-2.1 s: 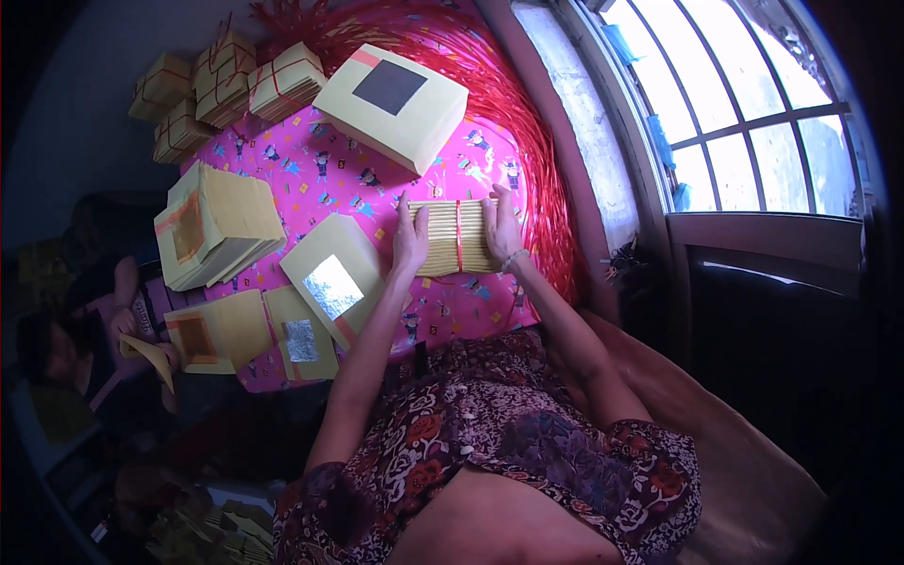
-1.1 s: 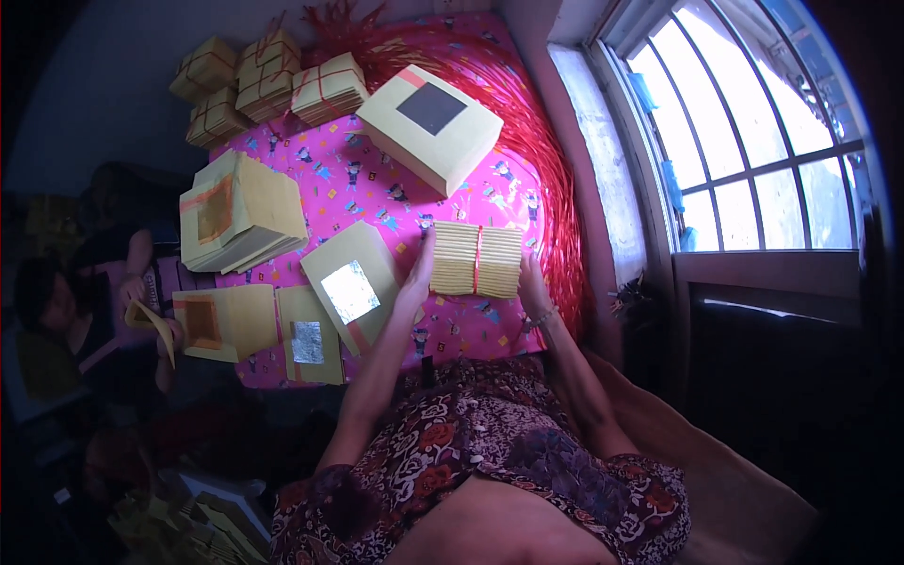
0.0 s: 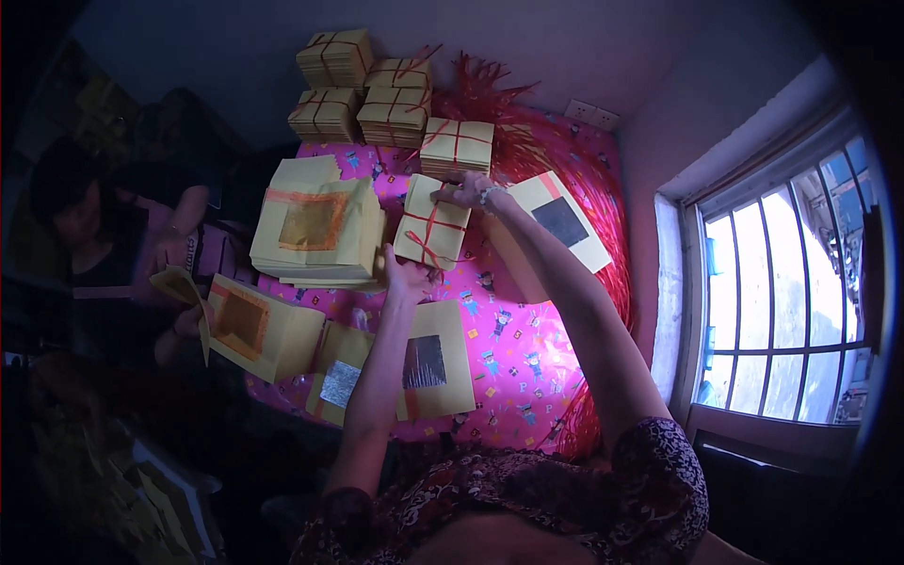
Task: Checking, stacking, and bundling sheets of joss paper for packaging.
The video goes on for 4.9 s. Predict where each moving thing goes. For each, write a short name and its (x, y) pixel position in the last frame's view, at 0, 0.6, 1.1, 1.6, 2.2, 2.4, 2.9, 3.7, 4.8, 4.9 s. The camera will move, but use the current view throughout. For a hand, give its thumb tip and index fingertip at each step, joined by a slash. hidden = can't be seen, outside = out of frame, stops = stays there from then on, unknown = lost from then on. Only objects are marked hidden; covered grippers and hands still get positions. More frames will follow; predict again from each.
joss paper bundle tied with red ribbon: (432, 223) (439, 199) stops
folded set of yellow joss paper sheets: hidden hidden (424, 350) (424, 348) (424, 350) (422, 350) (423, 350) (426, 333) (422, 321) (423, 321)
left hand: (381, 244)/(427, 244) (412, 258)/(411, 252) (429, 410)/(426, 385) (417, 407)/(424, 384) (419, 410)/(423, 385) (417, 409)/(422, 385) (418, 409)/(420, 384) (397, 353)/(395, 348) (395, 336)/(381, 319) (396, 337)/(382, 317)
right hand: (432, 198)/(441, 178) (471, 247)/(466, 235) (463, 408)/(456, 384) (464, 394)/(466, 387) (464, 384)/(469, 379) (463, 381)/(468, 377) (459, 378)/(465, 374) (456, 384)/(450, 350) (453, 331)/(466, 335) (453, 332)/(468, 335)

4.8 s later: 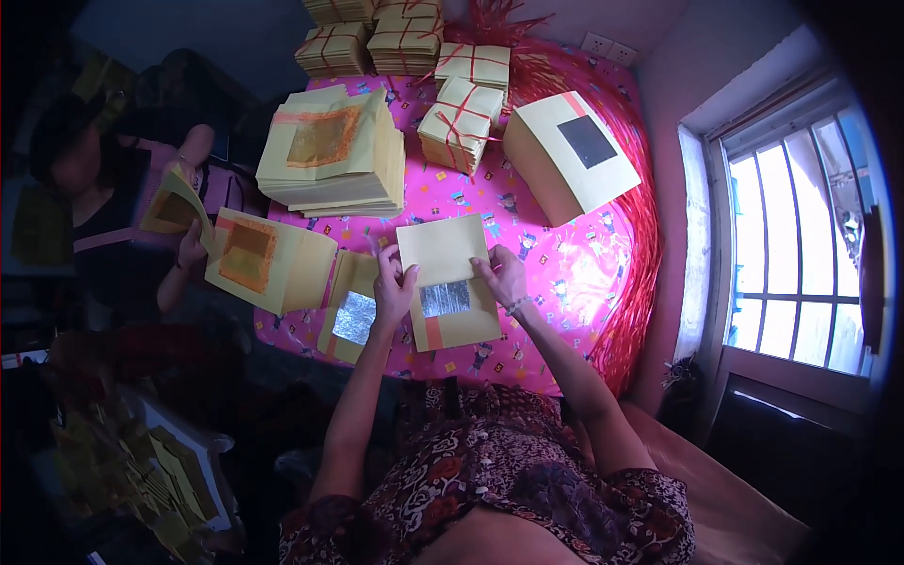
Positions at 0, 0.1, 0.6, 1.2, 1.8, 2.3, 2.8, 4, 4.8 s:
folded set of yellow joss paper sheets: (442, 249) (443, 249) (443, 248) (442, 245) (441, 249) (443, 244) (539, 260) (553, 282) (553, 282)
left hand: (413, 267)/(398, 249) (415, 268)/(399, 247) (418, 269)/(404, 251) (448, 273)/(426, 264) (425, 261)/(413, 259) (404, 254)/(398, 250) (442, 280)/(437, 264) (405, 325)/(424, 311) (422, 335)/(424, 304)
right hand: (475, 260)/(490, 265) (476, 262)/(491, 265) (475, 262)/(491, 264) (462, 277)/(469, 270) (461, 278)/(470, 266) (465, 271)/(475, 252) (561, 270)/(565, 266) (488, 327)/(493, 318) (488, 310)/(497, 307)

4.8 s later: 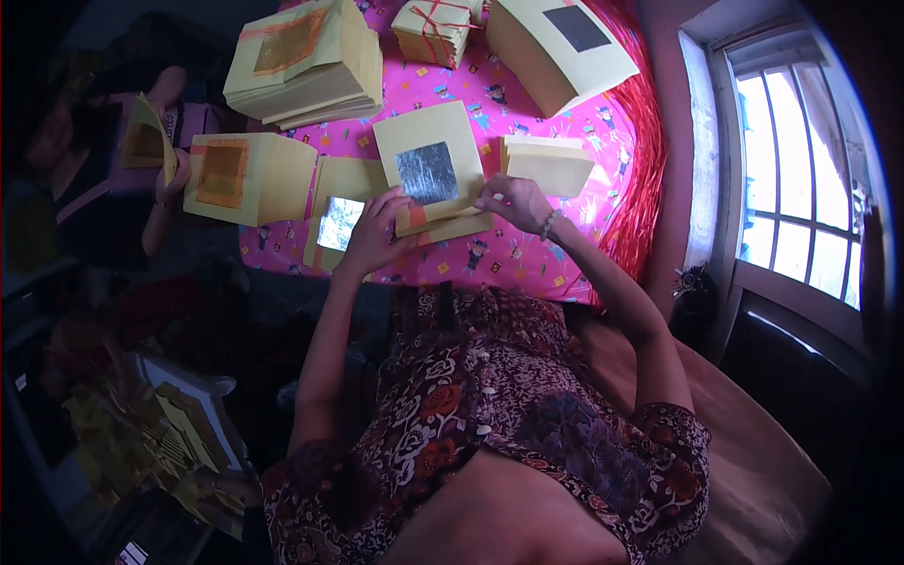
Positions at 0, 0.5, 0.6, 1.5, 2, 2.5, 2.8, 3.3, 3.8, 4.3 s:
folded set of yellow joss paper sheets: (429, 168) (423, 149) (422, 143) (425, 146) (423, 144) (423, 139) (421, 137) (423, 141) (427, 129) (618, 174)
left hand: (409, 236)/(408, 201) (397, 176)/(392, 170) (397, 163)/(386, 159) (399, 163)/(378, 146) (409, 161)/(391, 161) (430, 170)/(400, 164) (428, 171)/(396, 161) (392, 160)/(373, 159) (387, 156)/(364, 146) (485, 253)/(487, 247)
right hand: (478, 203)/(488, 201) (462, 171)/(468, 154) (462, 154)/(479, 154) (462, 157)/(478, 155) (461, 154)/(473, 142) (446, 170)/(454, 162) (445, 170)/(452, 162) (447, 173)/(453, 163) (467, 140)/(487, 107) (633, 197)/(629, 183)

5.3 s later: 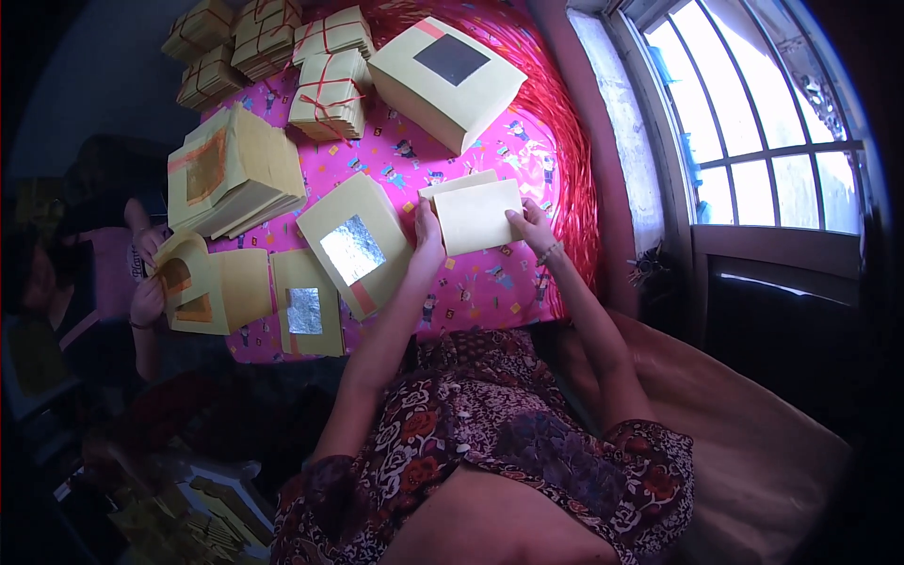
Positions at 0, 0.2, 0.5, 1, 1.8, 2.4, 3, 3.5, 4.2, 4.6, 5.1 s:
folded set of yellow joss paper sheets: (455, 185) (446, 211) (450, 208) (449, 207) (452, 206) (448, 210) hidden hidden hidden hidden hidden
folded set of yellow joss paper sheets: (479, 216) (448, 208) stops
left hand: (419, 197)/(434, 197) (393, 206)/(402, 206) (425, 206)/(402, 196) (440, 218)/(402, 198) (449, 231)/(446, 210) (375, 299)/(348, 265) (338, 203)/(324, 188) (343, 203)/(332, 188) (380, 317)/(358, 291) (371, 320)/(357, 299) (370, 319)/(357, 300)
right hand: (507, 210)/(507, 200) (476, 199)/(478, 192) (479, 198)/(487, 191) (477, 199)/(488, 193) (479, 201)/(490, 185) (419, 277)/(407, 246) (416, 294)/(392, 243) (419, 292)/(395, 246) (414, 294)/(398, 271) (403, 286)/(408, 275) (402, 279)/(406, 274)

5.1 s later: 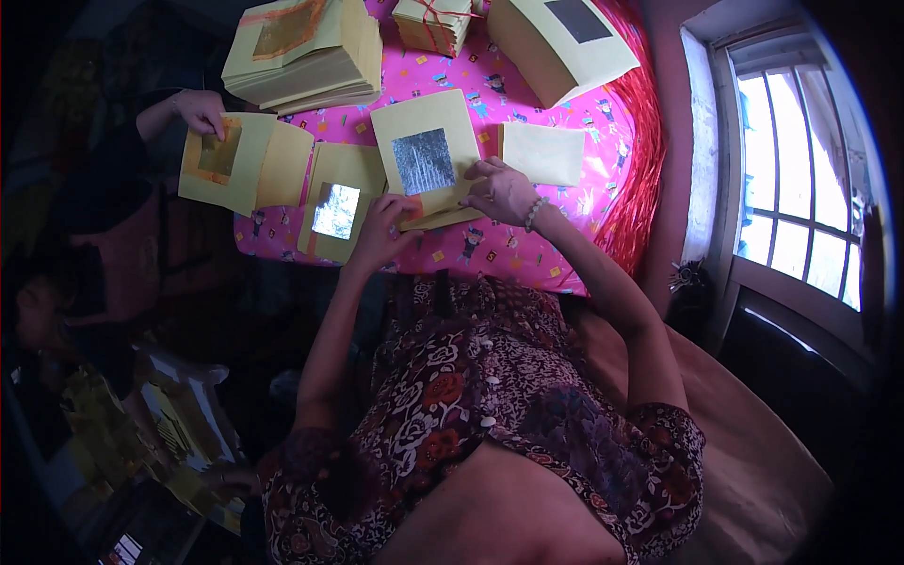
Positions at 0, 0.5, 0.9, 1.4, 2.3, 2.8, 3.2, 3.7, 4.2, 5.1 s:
folded set of yellow joss paper sheets: (428, 158) (426, 156) (425, 149) (422, 122) (423, 125) (423, 121) (420, 120) (421, 123) (421, 125) (448, 114)
left hand: (418, 233)/(413, 207) (420, 235)/(414, 206) (397, 193)/(399, 176) (395, 153)/(383, 141) (396, 153)/(385, 147) (416, 149)/(395, 144) (426, 154)/(398, 148) (424, 158)/(395, 147) (395, 152)/(383, 145) (393, 141)/(385, 126)
right hand: (468, 203)/(472, 200) (467, 201)/(474, 199) (473, 207)/(466, 183) (461, 139)/(478, 142) (460, 142)/(481, 145) (458, 138)/(479, 141) (439, 154)/(450, 145) (439, 159)/(450, 150) (436, 157)/(445, 138) (477, 135)/(509, 109)

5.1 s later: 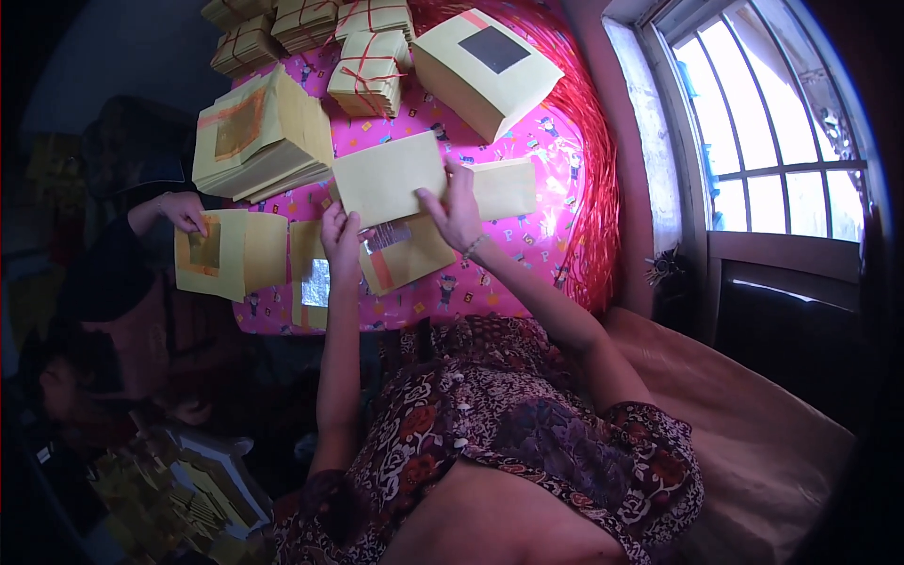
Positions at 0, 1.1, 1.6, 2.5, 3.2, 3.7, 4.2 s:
folded set of yellow joss paper sheets: (390, 179) (489, 190) stops
stack of silver-foil joss paper: (397, 240) (397, 240) (397, 240) (397, 240) (387, 220) stops
left hand: (353, 211)/(344, 198) (460, 212)/(445, 189) (459, 212)/(442, 191) (437, 211)/(429, 186) (403, 288)/(359, 253) (405, 288)/(361, 257) unknown
right hand: (423, 190)/(449, 157) (516, 196)/(527, 189) (514, 196)/(530, 189) (520, 187)/(535, 177) (443, 269)/(439, 221) (405, 211)/(405, 169) (360, 198)/(358, 166)

